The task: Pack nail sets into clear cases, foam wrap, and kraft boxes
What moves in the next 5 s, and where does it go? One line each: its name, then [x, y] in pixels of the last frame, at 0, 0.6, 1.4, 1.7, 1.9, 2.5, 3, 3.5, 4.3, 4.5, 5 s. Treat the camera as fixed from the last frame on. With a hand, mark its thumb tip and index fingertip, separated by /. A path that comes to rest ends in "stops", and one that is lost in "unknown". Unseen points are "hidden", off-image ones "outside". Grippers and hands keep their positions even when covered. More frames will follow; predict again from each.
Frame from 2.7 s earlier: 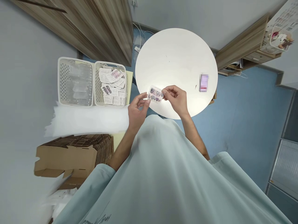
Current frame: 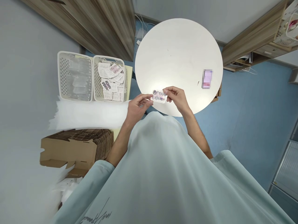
clear hinged plastic case: [80, 90] [80, 90] [80, 90] [80, 90] [80, 90] [80, 90] [76, 83] [111, 81] [164, 95] [166, 97] [161, 99]
left hand: [155, 100]/[152, 97] [153, 99]/[150, 95] [149, 103]/[149, 99] [143, 104]/[143, 99] [131, 101]/[130, 96] [89, 89]/[69, 82] [81, 77]/[71, 79] [119, 90]/[97, 72] [161, 96]/[159, 89] [167, 100]/[164, 90] [164, 104]/[159, 91]
right hand: [162, 89]/[163, 92] [159, 93]/[161, 94] [158, 94]/[158, 93] [157, 94]/[158, 92] [150, 93]/[152, 91] [115, 93]/[121, 88] [117, 95]/[124, 92] [113, 89]/[123, 86] [169, 91]/[166, 92] [171, 94]/[170, 94] [162, 107]/[165, 100]

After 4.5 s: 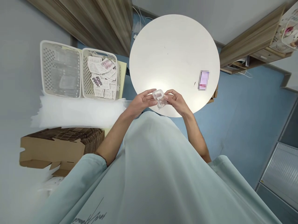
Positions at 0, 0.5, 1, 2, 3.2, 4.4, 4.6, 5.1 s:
white card of purple press-on nails: [149, 98] [149, 98] [149, 98] [149, 98] hidden [150, 97] [149, 98] [155, 96]
clear hinged plastic case: [160, 98] [154, 100] [153, 106] [157, 109] [156, 101] [127, 106] [127, 107] [138, 100]
left hand: [159, 101]/[158, 90] [157, 106]/[153, 91] [155, 112]/[152, 96] [160, 116]/[158, 101] [149, 112]/[152, 98] [126, 108]/[123, 103] [125, 108]/[123, 103] [136, 101]/[135, 97]
right hand: [165, 96]/[164, 96] [154, 109]/[158, 102] [152, 115]/[155, 104] [155, 117]/[160, 108] [162, 100]/[164, 99] [151, 100]/[152, 94] [151, 100]/[152, 95] [156, 94]/[159, 93]

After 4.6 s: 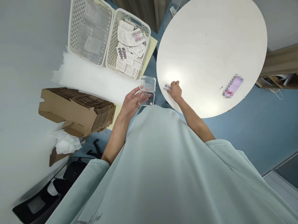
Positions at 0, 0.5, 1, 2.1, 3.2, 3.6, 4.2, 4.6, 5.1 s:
white card of purple press-on nails: [168, 88] [175, 88] [191, 88] [172, 94] [171, 96] [172, 94] [176, 95] [176, 93] [171, 89]
clear hinged plastic case: [147, 91] [160, 88] [175, 89] [175, 87] [172, 95] [172, 94] [176, 94] [176, 92] [172, 88]
left hand: [146, 93]/[144, 87] [158, 89]/[158, 84] [171, 87]/[174, 84] [171, 83]/[174, 79] [168, 79]/[174, 82] [171, 84]/[174, 81] [171, 95]/[169, 77] [170, 96]/[168, 78] [167, 91]/[164, 79]
right hand: [168, 90]/[171, 85] [177, 87]/[181, 87] [195, 90]/[197, 88] [175, 92]/[176, 90] [182, 99]/[181, 94] [176, 105]/[183, 100] [178, 102]/[179, 100] [178, 100]/[178, 99] [172, 93]/[174, 94]

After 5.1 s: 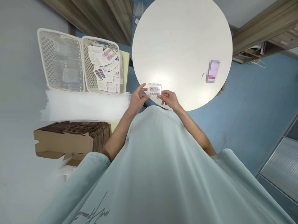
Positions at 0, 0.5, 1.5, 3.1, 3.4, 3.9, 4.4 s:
white foam wrap sheet: [86, 106] [86, 106] [86, 106] [104, 78] [156, 77] [174, 81] [174, 82]
left hand: [151, 94]/[146, 85] [147, 93]/[148, 88] [114, 105]/[112, 102] [131, 102]/[134, 100] [154, 90]/[156, 89] [167, 96]/[172, 91] [171, 99]/[170, 96]
right hand: [155, 95]/[159, 95] [155, 92]/[155, 91] [139, 92]/[139, 91] [123, 83]/[131, 85] [171, 78]/[172, 83] [180, 90]/[181, 94] [179, 95]/[181, 96]

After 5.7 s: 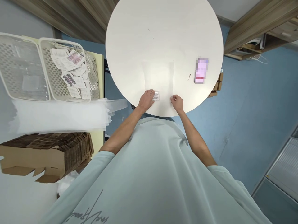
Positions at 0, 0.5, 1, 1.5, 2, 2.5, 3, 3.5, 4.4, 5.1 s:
white foam wrap sheet: [158, 83] [157, 82] [152, 81] [151, 81] [150, 82] [151, 83] [151, 85] [149, 84] [147, 80] [150, 94]
left hand: [153, 101]/[156, 92] [154, 98]/[152, 90] [150, 95]/[150, 96] [146, 94]/[148, 95] [146, 94]/[146, 94] [158, 107]/[157, 96] [152, 106]/[157, 96] [151, 96]/[151, 94] [151, 88]/[152, 84] [155, 105]/[152, 98]
right hand: [172, 98]/[171, 98] [160, 97]/[160, 99] [150, 100]/[150, 101] [157, 96]/[159, 95] [156, 96]/[157, 98] [156, 97]/[158, 99] [162, 100]/[155, 96] [157, 95]/[156, 93] [154, 89]/[149, 87] [155, 104]/[154, 99]

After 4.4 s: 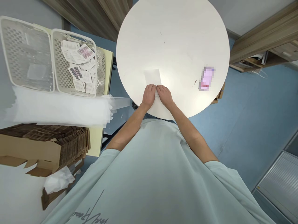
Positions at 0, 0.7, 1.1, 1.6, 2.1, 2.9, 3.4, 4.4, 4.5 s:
white foam wrap sheet: [153, 82] [155, 96] [155, 93] [152, 90] [158, 97] [136, 86] stops
left hand: [156, 90]/[158, 86] [158, 107]/[156, 100] [153, 96]/[150, 99] [153, 96]/[150, 97] [154, 100]/[151, 96] [132, 90]/[130, 87] [118, 96]/[121, 88] [65, 149]/[60, 148] [62, 150]/[60, 148]
right hand: [159, 91]/[154, 89] [159, 106]/[158, 100] [160, 94]/[161, 94] [157, 93]/[154, 89] [159, 103]/[162, 100] [139, 91]/[140, 90] [141, 93]/[141, 91] [76, 133]/[77, 131] [70, 139]/[71, 137]

